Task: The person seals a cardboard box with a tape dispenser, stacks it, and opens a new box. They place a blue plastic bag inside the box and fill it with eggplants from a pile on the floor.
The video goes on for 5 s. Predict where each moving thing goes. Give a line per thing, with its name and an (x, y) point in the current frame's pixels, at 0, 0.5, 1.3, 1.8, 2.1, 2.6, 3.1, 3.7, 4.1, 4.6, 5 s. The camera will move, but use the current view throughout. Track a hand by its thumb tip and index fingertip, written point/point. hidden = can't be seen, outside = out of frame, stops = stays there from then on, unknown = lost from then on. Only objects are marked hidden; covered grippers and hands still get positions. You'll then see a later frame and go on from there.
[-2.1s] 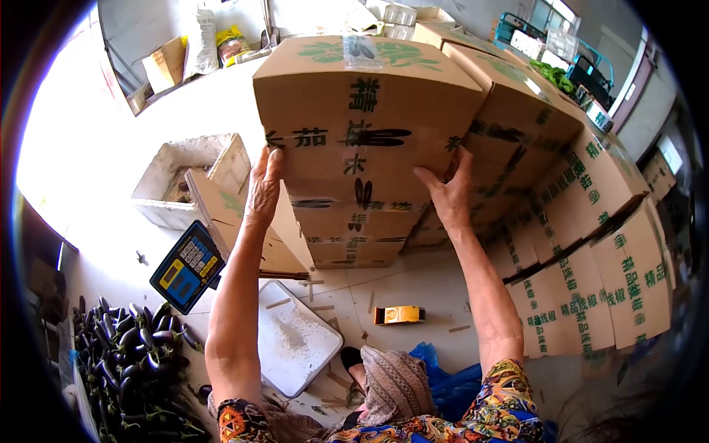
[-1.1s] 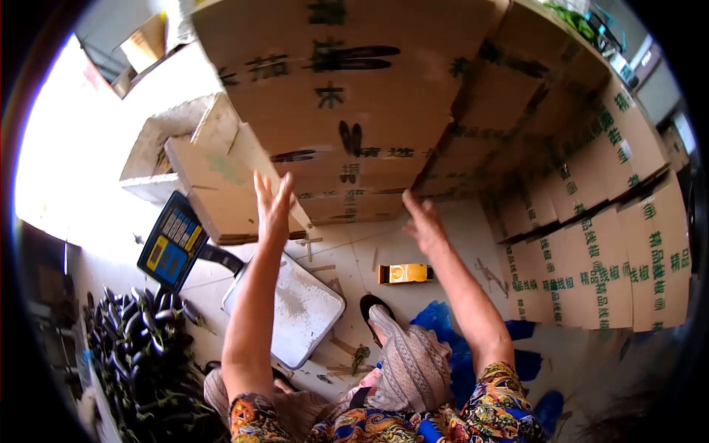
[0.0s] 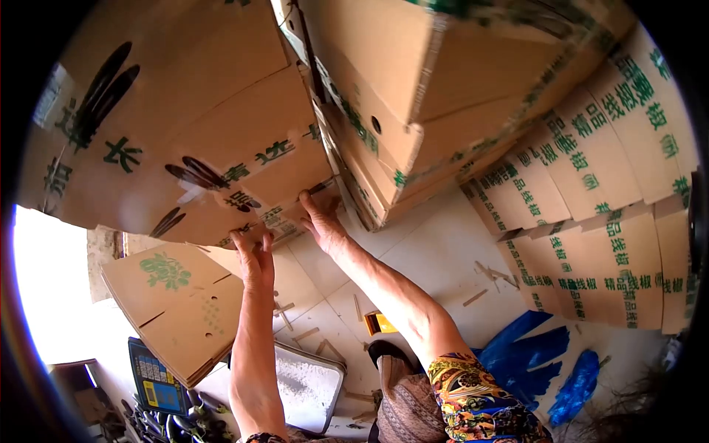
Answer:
sealed cardboard box: (122, 94) (138, 67) (146, 26) stops
stack of sealed cardboard boxes: (238, 183) (243, 139) (218, 226) stops
foldable cardboard box: (177, 305) (177, 305) (177, 305) (169, 305) (176, 274) (241, 302) outside outside (270, 439) (268, 425) (267, 423)
left hand: (231, 232)/(241, 223) (232, 190)/(235, 191) (162, 363)/(146, 351) (193, 380)/(170, 373) (191, 380)/(168, 372) (223, 440)/(208, 426) unknown
right hand: (301, 195)/(330, 193) (299, 154)/(310, 155) (219, 298)/(228, 286) (159, 354)/(166, 325) (158, 323)/(163, 310) (247, 378)/(254, 359) unknown

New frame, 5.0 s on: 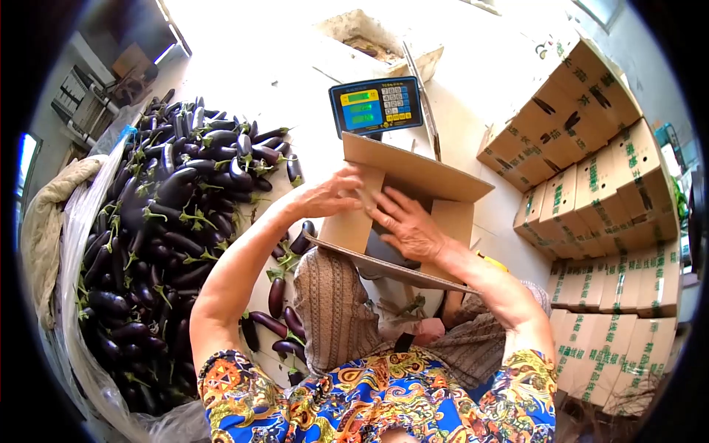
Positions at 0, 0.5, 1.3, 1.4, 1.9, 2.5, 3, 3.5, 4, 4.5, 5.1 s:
foldable cardboard box: (399, 216) (406, 207) (396, 216) (395, 215) (405, 211) (420, 208) (417, 211) (417, 209) (398, 205) (367, 183) (367, 183)
yellow tape dispenser: (495, 265) (495, 265) (495, 265) (495, 265) (495, 265) (495, 265) (489, 268) (519, 225) (441, 180) (425, 184) (408, 182)
left hand: (360, 205)/(361, 185) (351, 184)/(338, 153) (315, 171)/(319, 166) (325, 152)/(322, 141) (356, 159)/(351, 156) (355, 153)/(351, 151) (366, 151)/(363, 153) (362, 154)/(360, 153) (358, 157)/(356, 155) (397, 161)/(398, 168) (378, 163)/(381, 174)
right hand: (384, 239)/(369, 208) (394, 220)/(385, 205) (406, 248)/(414, 200) (405, 248)/(413, 200) (405, 236)/(404, 199) (459, 195)/(470, 171) (481, 277)/(490, 261) (514, 233)/(522, 221) (439, 207)/(448, 168) (424, 209)/(437, 172) (413, 206)/(423, 169)

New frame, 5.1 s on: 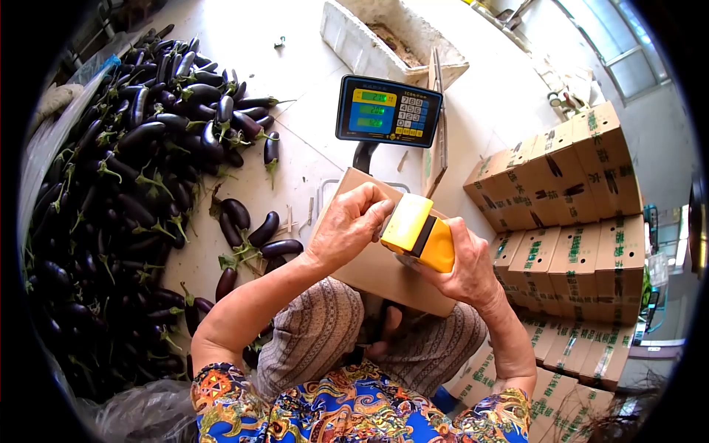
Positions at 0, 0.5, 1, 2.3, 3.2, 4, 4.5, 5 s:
foldable cardboard box: (379, 253) (379, 253) (393, 236) (362, 230) (362, 230) (362, 230) (362, 230) (301, 192)
yellow tape dispenser: (419, 235) (466, 232) (480, 231) (417, 220) (434, 227) (426, 226) (422, 224) (433, 229)
left hand: (390, 201)/(388, 212) (246, 163)/(250, 177) (354, 198)/(359, 160) (385, 192)/(383, 196) (247, 139)/(251, 144) (256, 148)/(258, 156) (304, 197)/(303, 204) (319, 202)/(315, 206)
right hand: (414, 262)/(439, 223) (457, 256)/(482, 225) (467, 252)/(493, 227) (407, 257)/(439, 207) (430, 254)/(459, 221) (422, 254)/(447, 220) (416, 249)/(439, 214) (424, 253)/(442, 217)

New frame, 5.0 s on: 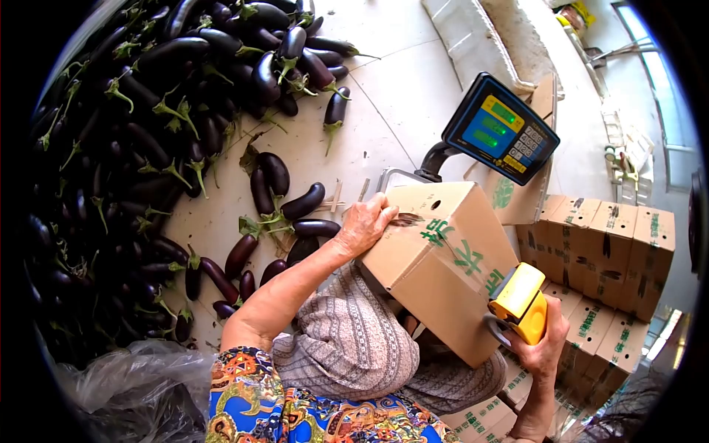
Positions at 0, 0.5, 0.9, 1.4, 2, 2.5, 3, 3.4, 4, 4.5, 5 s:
foldable cardboard box: (441, 264) (443, 254) (504, 277) (550, 313) (570, 335) (584, 372) (566, 357) (555, 346) (534, 338) (525, 321) (535, 327)
yellow tape dispenser: (518, 306) (519, 311) (501, 308) (491, 310) (480, 302) (493, 323) (479, 335) (453, 321) (452, 307) (451, 314) (452, 324)
left hand: (395, 209)/(385, 209) (404, 178)/(400, 167) (475, 181)/(472, 190) (481, 193)/(469, 200) (504, 234)/(499, 201) (475, 232)/(495, 220) (497, 226)/(496, 209) (504, 228)/(505, 209) (504, 229)/(508, 209) (503, 223)/(510, 200) (503, 220)/(507, 186)
right hand: (504, 331)/(534, 300) (504, 330)/(535, 299) (506, 331)/(536, 302) (502, 342)/(536, 312) (507, 340)/(540, 312) (524, 363)/(547, 346) (505, 363)/(525, 349) (474, 340)/(496, 331) (490, 337)/(496, 332) (473, 322)/(474, 314) (509, 290)/(510, 274)

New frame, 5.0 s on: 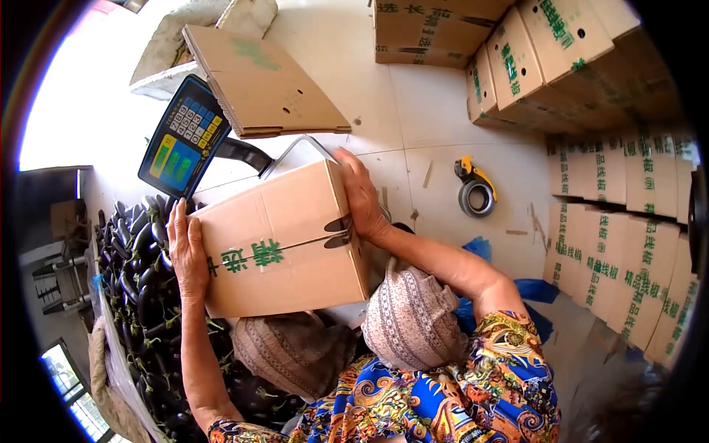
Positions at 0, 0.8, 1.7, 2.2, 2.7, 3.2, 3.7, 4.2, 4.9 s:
foldable cardboard box: (279, 241) (268, 291) (304, 267) (326, 238) (298, 257) stops
left hand: (191, 219)/(178, 199) (184, 294)/(186, 288) (233, 275)/(238, 264) (270, 247)/(276, 239) (216, 359)/(202, 323) (266, 428)/(286, 365) (277, 411)/(311, 354) (311, 409)/(325, 356) (339, 380)/(314, 349)
right hand: (344, 173)/(338, 153) (254, 233)/(238, 208) (322, 203)/(338, 200) (339, 200)/(342, 181) (288, 280)/(272, 270) (313, 381)/(278, 378) (332, 368)/(307, 361) (333, 366)/(335, 362) (333, 371)/(329, 363)

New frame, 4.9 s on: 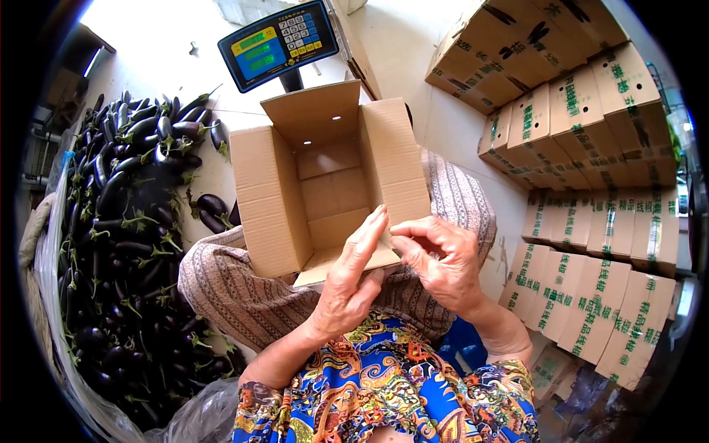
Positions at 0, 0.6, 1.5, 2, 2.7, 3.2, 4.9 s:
blue plastic bag: (460, 343) (460, 343) (460, 343) (460, 343) (460, 343) (460, 343) (512, 257)
left hand: (374, 277)/(384, 217) (363, 266)/(376, 220) (339, 263)/(376, 212) (334, 270)/(353, 225) (388, 265)/(398, 226) (400, 267)/(409, 228) (515, 278)/(520, 261)
right hand: (397, 242)/(399, 230) (392, 238)/(391, 232) (396, 223)/(388, 227) (511, 217)/(508, 219) (481, 265)/(483, 263) (479, 279)/(482, 282) (483, 326)/(528, 293)

